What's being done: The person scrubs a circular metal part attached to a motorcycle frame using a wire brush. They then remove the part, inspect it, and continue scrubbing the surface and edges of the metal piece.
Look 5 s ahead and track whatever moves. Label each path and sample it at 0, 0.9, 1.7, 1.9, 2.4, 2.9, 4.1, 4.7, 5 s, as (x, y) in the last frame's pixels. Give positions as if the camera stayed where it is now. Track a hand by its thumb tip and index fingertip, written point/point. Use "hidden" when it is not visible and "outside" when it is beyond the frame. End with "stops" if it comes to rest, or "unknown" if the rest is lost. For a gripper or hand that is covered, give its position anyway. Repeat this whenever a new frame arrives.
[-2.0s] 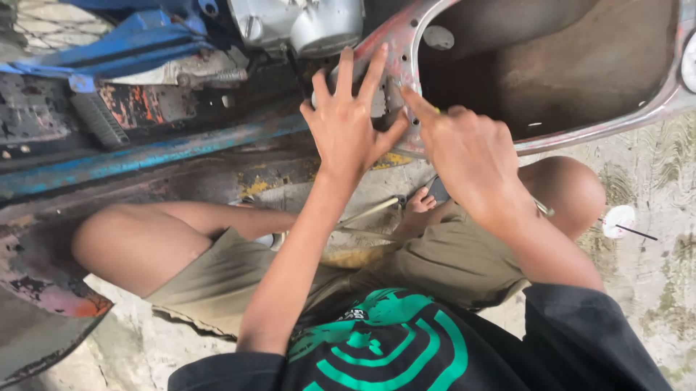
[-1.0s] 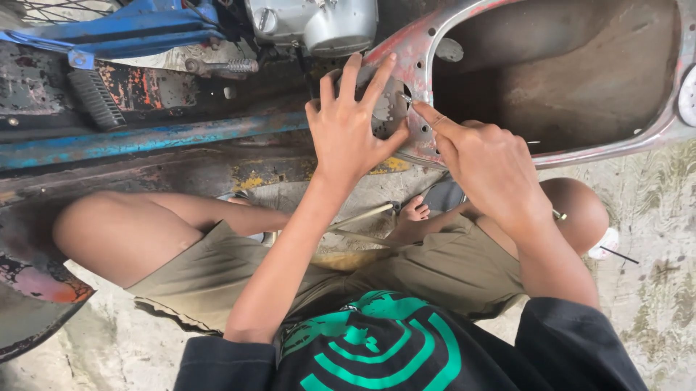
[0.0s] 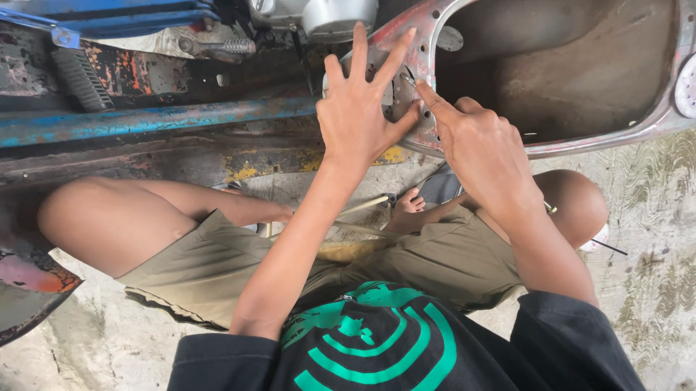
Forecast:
right hand: (443, 122)/(422, 85) (447, 142)/(425, 101) (455, 147)/(422, 101) (455, 142)/(423, 97) (457, 141)/(424, 94) (449, 134)/(423, 89) (443, 130)/(418, 83) (445, 141)/(419, 97) (446, 135)/(421, 86)

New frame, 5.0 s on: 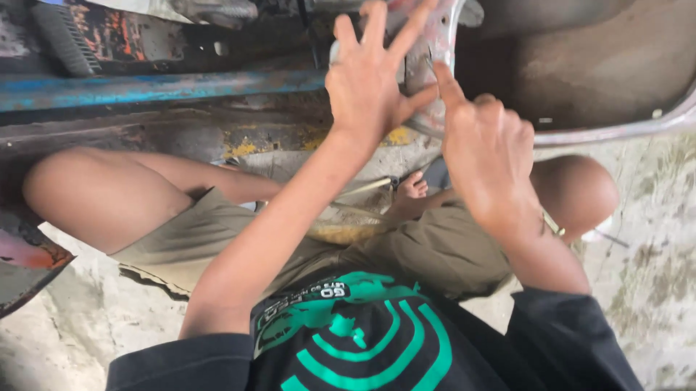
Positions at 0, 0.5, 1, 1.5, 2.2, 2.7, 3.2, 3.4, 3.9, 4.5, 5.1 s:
left hand: (432, 87)/outside (434, 84)/outside (435, 82)/outside (437, 77)/outside (441, 81)/outside (438, 85)/outside (433, 83)/outside (435, 72)/outside (437, 64)/outside (439, 66)/outside (435, 72)/outside
right hand: (464, 120)/(441, 64) (470, 114)/(444, 59) (464, 112)/(441, 60) (465, 109)/(440, 53) (462, 108)/(445, 58) (457, 105)/(439, 57) (460, 108)/(440, 57) (465, 117)/(442, 64) (463, 119)/(444, 65) (464, 121)/(445, 67) (460, 116)/(439, 64)

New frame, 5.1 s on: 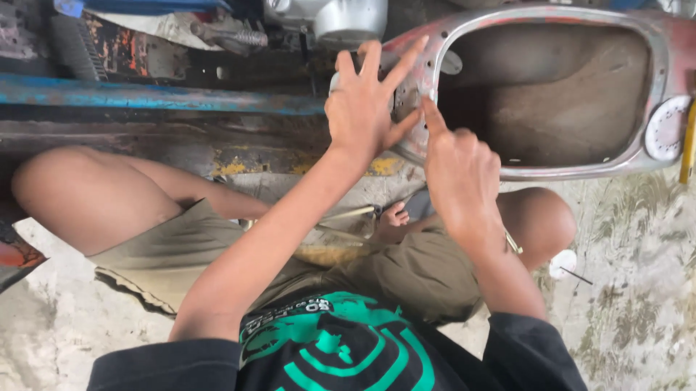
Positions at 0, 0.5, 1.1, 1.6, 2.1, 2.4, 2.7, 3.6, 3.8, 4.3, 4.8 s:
yellow-handled scraping tool: (435, 122) (439, 117) (448, 119) (472, 104) (448, 123) (444, 127) (429, 108) (431, 119) (429, 111) (430, 118) (429, 107)
perforated gray metal disc: (396, 100) (397, 97) (399, 94) (384, 90) stops
left hand: (423, 107)/(419, 36) (427, 102)/(420, 33) (432, 103)/(423, 31) (429, 128)/(372, 35) (422, 110)/(368, 48) (418, 108)/(374, 49) (411, 104)/(374, 47) (409, 104)/(369, 44) (408, 106)/(369, 43) (409, 107)/(366, 43) (405, 116)/(366, 43)
right hand: (444, 146)/(427, 100) (446, 144)/(431, 95) (451, 139)/(436, 96) (472, 109)/(482, 83) (452, 131)/(436, 103) (451, 138)/(433, 104) (431, 122)/(421, 86) (444, 142)/(422, 96) (438, 132)/(421, 88) (437, 133)/(421, 94) (433, 118)/(419, 87)

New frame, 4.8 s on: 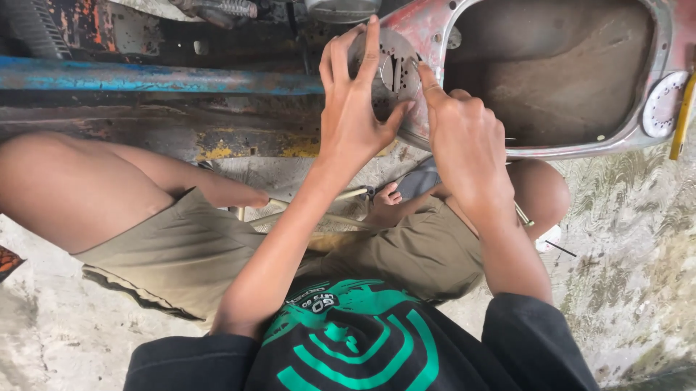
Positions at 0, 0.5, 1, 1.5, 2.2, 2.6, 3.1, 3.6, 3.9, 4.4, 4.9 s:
yellow-handled scraping tool: (434, 90) (434, 115) (432, 115) (430, 85) (430, 102) (430, 102) (430, 91) (436, 118) (447, 117) (438, 106) (434, 111)
right hand: (438, 102)/(423, 69) (435, 127)/(424, 86) (433, 123)/(421, 90) (428, 89)/(416, 56) (426, 111)/(416, 83) (427, 113)/(415, 85) (429, 100)/(419, 68) (435, 127)/(422, 93) (442, 123)/(429, 90) (435, 114)/(425, 86) (432, 119)/(424, 85)

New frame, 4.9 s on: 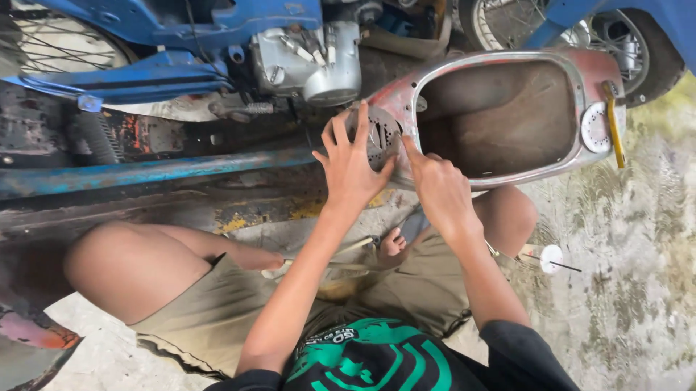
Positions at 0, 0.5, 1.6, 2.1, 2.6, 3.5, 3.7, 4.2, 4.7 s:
yellow-handled scraping tool: (416, 159) (416, 175) (454, 162) (409, 183) (342, 213) (328, 79) (328, 75) (381, 121) (399, 117)
yellow wire brush: (613, 125) (613, 125) (613, 125) (613, 125) (613, 125) (602, 99) (615, 93) (420, 158) (425, 145)
perforated gray metal disc: (373, 136) (375, 135) (395, 128) (395, 128) (395, 128) (368, 122) (366, 122) (374, 129) (384, 118)
right hand: (416, 164)/(404, 142) (415, 175)/(404, 152) (431, 170)/(423, 156) (338, 212)/(334, 205) (354, 234)/(356, 190) (604, 107)/(614, 112) (617, 109)/(632, 106) (424, 166)/(413, 145) (435, 163)/(426, 133)

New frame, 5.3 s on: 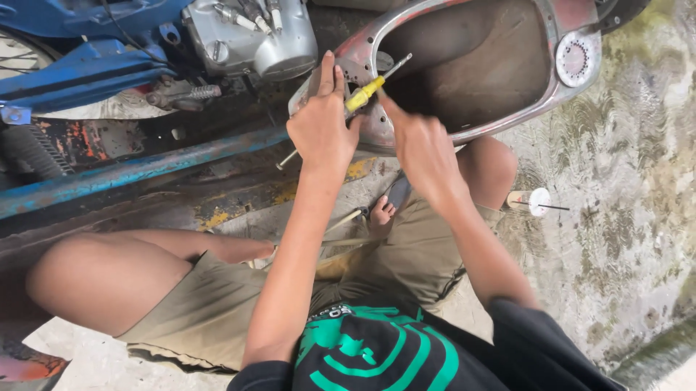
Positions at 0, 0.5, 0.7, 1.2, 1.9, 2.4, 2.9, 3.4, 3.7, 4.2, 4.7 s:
yellow-handled scraping tool: (364, 95) (361, 94) (359, 92) (356, 88) (312, 199) (300, 176) (289, 175) hidden hidden hidden hidden
yellow wire brush: (394, 113) (379, 85) (378, 95) (407, 98) (494, 155) (489, 148) (477, 137) (485, 127) (471, 140) (408, 111) (386, 97)
left hand: (361, 117)/(336, 69) (364, 114)/(335, 69) (365, 114)/(334, 67) (365, 113)/(328, 63) (310, 209)/(302, 212) (280, 182)/(280, 175) (278, 181)/(279, 173) (276, 194)/(277, 172) (285, 205)/(273, 185) (335, 81)/(316, 53) (384, 109)/(323, 39)
right hand: (409, 132)/(379, 89) (406, 115)/(381, 105) (404, 111)/(380, 83) (415, 108)/(406, 82) (512, 159)/(488, 136) (506, 160)/(485, 138) (491, 154)/(465, 134) (499, 143)/(471, 126) (473, 151)/(469, 153) (401, 110)/(397, 100) (382, 97)/(366, 86)

